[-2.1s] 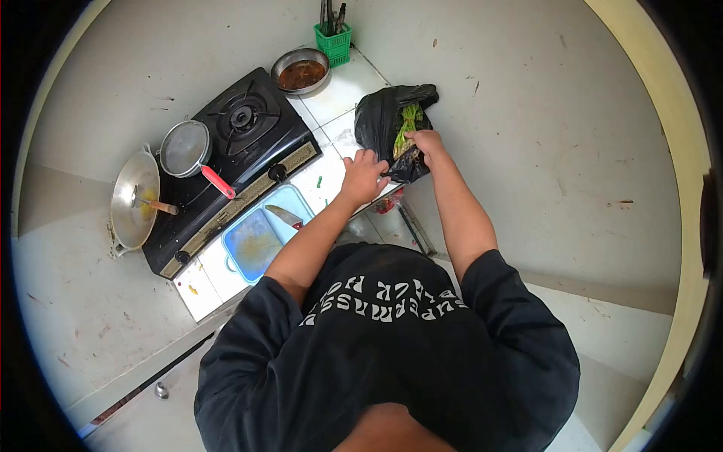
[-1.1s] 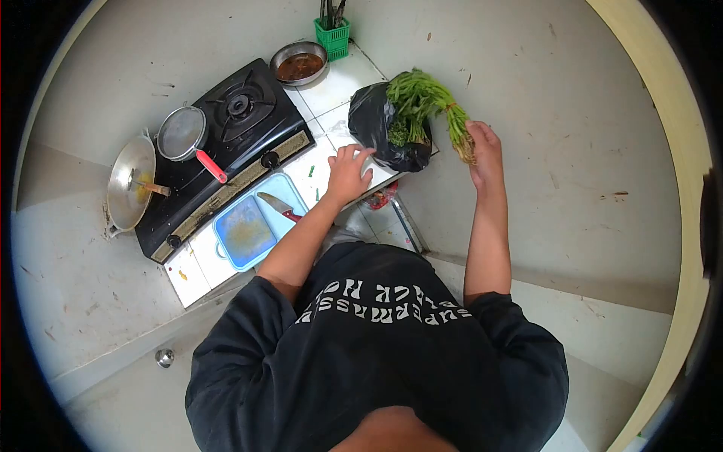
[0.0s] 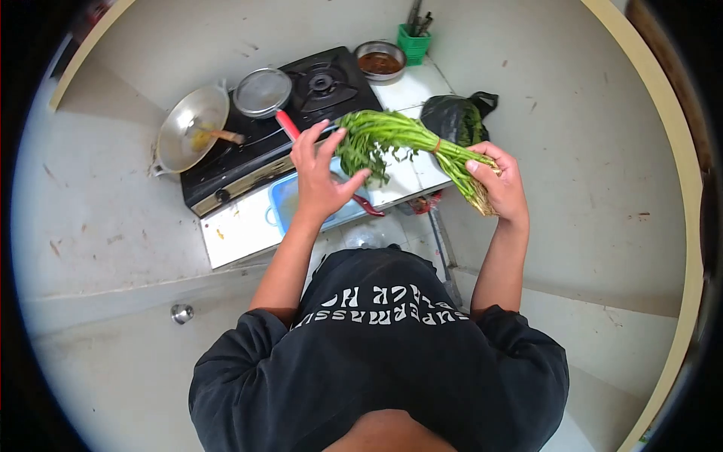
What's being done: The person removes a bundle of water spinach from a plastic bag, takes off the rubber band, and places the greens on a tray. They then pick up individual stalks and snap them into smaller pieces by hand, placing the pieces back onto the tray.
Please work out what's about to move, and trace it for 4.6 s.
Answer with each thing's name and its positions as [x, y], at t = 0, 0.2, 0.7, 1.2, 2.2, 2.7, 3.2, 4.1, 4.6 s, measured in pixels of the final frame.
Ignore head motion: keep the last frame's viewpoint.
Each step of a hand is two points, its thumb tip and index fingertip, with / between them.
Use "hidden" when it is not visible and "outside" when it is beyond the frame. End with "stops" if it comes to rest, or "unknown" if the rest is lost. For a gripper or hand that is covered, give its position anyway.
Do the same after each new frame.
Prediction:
bundle of water spinach: [412, 136] [335, 172] [241, 224] [215, 224] [240, 242] [281, 233] [303, 189] [335, 116] [343, 110]
red rubber band: [437, 145] [367, 173] [263, 214] [212, 204] [293, 180] [356, 178] hidden hidden hidden
left hand: [363, 172]/[341, 129] [315, 194]/[297, 150] [254, 235]/[247, 208] [225, 230]/[214, 215] [254, 248]/[242, 233] [289, 242]/[279, 227] [308, 204]/[297, 188] [345, 117]/[335, 113] [348, 102]/[344, 99]
right hand: [469, 161]/[465, 156] [403, 180]/[398, 173] [284, 219]/[285, 201] [223, 218]/[222, 203] [295, 186]/[301, 186] [360, 178]/[368, 177] [448, 159]/[450, 161] [405, 161]/[406, 156] [389, 173]/[391, 157]

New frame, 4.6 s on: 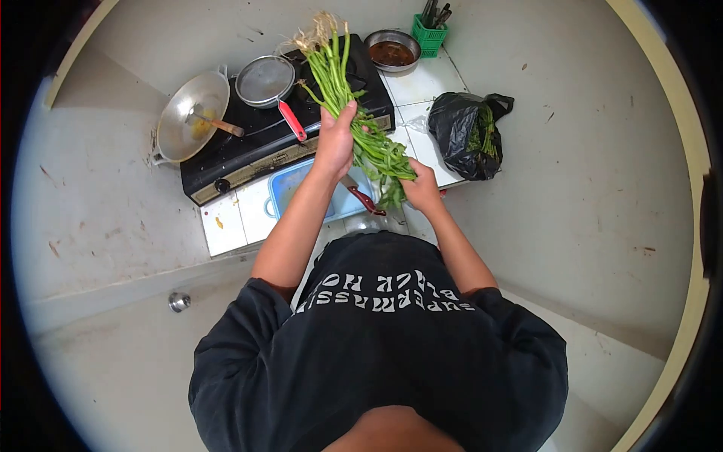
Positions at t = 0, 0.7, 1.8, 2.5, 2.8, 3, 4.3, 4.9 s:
bundle of water spinach: [347, 108] [389, 137] [465, 74] [426, 123] stops
water spinach stalk: hidden hidden hidden hidden hidden [442, 136] [371, 152] [345, 172]
left hand: [352, 102]/[348, 98] [385, 145]/[391, 129] [405, 75]/[378, 31] [343, 187]/[334, 155] [322, 200]/[313, 174] [319, 201]/[310, 176] [332, 172]/[329, 153] [332, 187]/[331, 188]
right hand: [393, 175]/[396, 159] [426, 176]/[451, 129] [454, 115]/[458, 123] [427, 161]/[436, 160] [433, 160]/[438, 159] [442, 154]/[444, 152] [403, 149]/[403, 149] [379, 177]/[376, 171]

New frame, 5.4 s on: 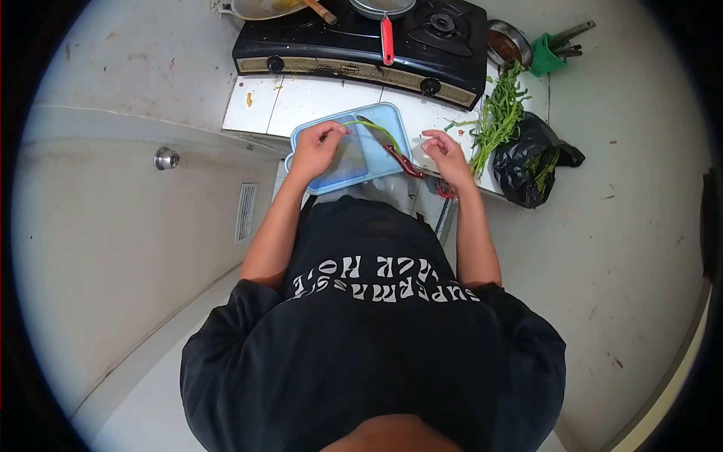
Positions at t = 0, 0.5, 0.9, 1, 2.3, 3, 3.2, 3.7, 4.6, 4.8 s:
blue plastic tray: [350, 147] [352, 122] [351, 119] [351, 116] [363, 119] [370, 120] stops
knife with red handle: [392, 150] [392, 150] [392, 150] [392, 150] [392, 150] [406, 134] [410, 133] [335, 127] [274, 118] [271, 118]
water spinach stalk: [359, 121] [343, 72] [336, 69] [333, 71] [328, 82] [327, 106] [314, 108] [247, 99] [220, 110] [223, 108]
left hand: [342, 133]/[346, 136] [328, 82]/[334, 86] [324, 80]/[329, 85] [320, 80]/[325, 85] [314, 93]/[319, 98] [315, 123]/[321, 124] [302, 125]/[309, 127] [234, 121]/[242, 121] [206, 128]/[214, 130] [210, 126]/[218, 128]
right hand: [424, 146]/[422, 136] [372, 145]/[374, 122] [359, 154]/[356, 124] [358, 151]/[357, 119] [405, 140]/[426, 126] [409, 142]/[426, 130] [413, 154]/[421, 142] [339, 142]/[339, 131] [278, 126]/[278, 118] [276, 119]/[283, 112]

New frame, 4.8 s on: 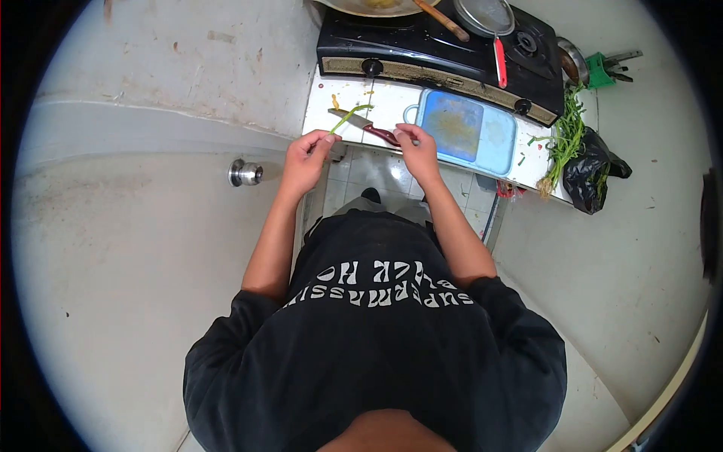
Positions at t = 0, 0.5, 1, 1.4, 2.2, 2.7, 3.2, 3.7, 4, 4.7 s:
water spinach stalk: [346, 118] [446, 132] [472, 145] [465, 136] [456, 119] [453, 108] [462, 106] [466, 107] [464, 109] [455, 123]
left hand: [331, 138]/[338, 141] [432, 147]/[434, 151] [464, 154]/[465, 157] [456, 142]/[456, 148] [452, 122]/[449, 119] [448, 117]/[443, 114] [455, 111]/[450, 113] [453, 116]/[447, 115] [459, 113]/[454, 110] [450, 124]/[450, 127]
right hand: [397, 133]/[400, 125] [472, 133]/[463, 130] [491, 152]/[486, 150] [509, 140]/[508, 132] [472, 125]/[466, 122] [478, 113]/[474, 113] [488, 109]/[483, 111] [494, 107]/[491, 110] [481, 114]/[478, 113] [499, 146]/[509, 136]

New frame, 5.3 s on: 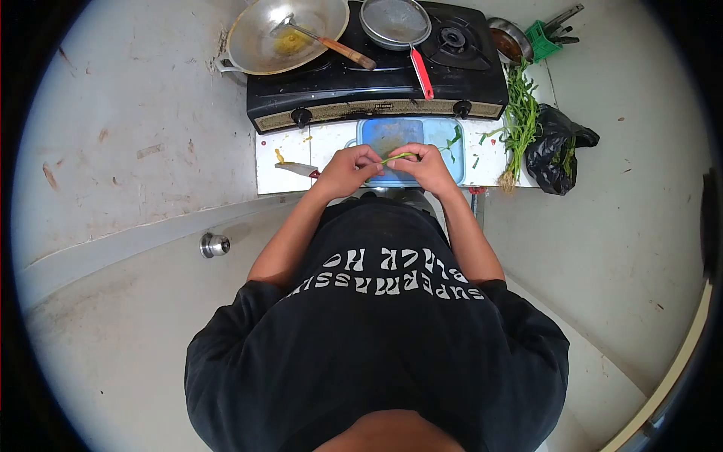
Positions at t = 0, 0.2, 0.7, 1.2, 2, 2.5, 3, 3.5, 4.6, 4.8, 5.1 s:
water spinach stalk: [389, 159] [387, 159] [403, 155] [438, 139] [441, 169] [439, 168] [418, 148] [412, 154] [493, 177] [487, 180] [439, 155]
left hand: [379, 168]/[378, 167] [379, 165]/[376, 163] [395, 165]/[392, 161] [423, 147]/[422, 147] [448, 183]/[443, 183] [437, 179]/[433, 176] [394, 157]/[393, 156] [400, 155]/[400, 151] [447, 147]/[448, 132] [431, 141]/[432, 119] [411, 162]/[412, 148]
right hand: [392, 167]/[392, 161] [390, 166]/[391, 160] [405, 164]/[404, 159] [465, 156]/[468, 152] [462, 172]/[452, 166] [449, 179]/[444, 174] [442, 154]/[444, 148] [424, 159]/[424, 155] [502, 151]/[499, 152] [494, 151]/[490, 152] [468, 123]/[462, 124]

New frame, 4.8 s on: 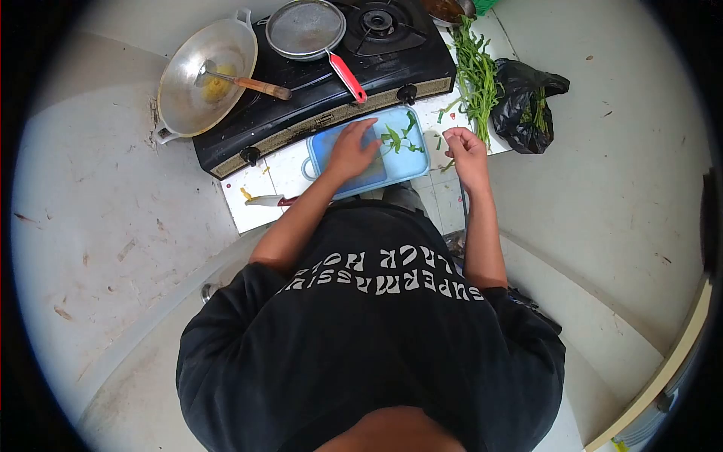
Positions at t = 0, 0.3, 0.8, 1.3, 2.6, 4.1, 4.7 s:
water spinach stalk: [450, 165] [389, 156] [345, 138] stops
water spinach stalk: hidden hidden hidden hidden [524, 70] [311, 205] [304, 188]
left hand: [378, 143]/[373, 120] [362, 173]/[360, 157] [318, 156]/[315, 148] [319, 166]/[311, 154] [433, 162]/[428, 153] [298, 203]/[303, 195] [295, 188]/[294, 188]
right hand: [446, 136]/[443, 137] [407, 119]/[400, 121] [372, 125]/[372, 125] [430, 136]/[432, 133] [540, 85]/[536, 81] [342, 198]/[340, 201] [316, 199]/[311, 187]

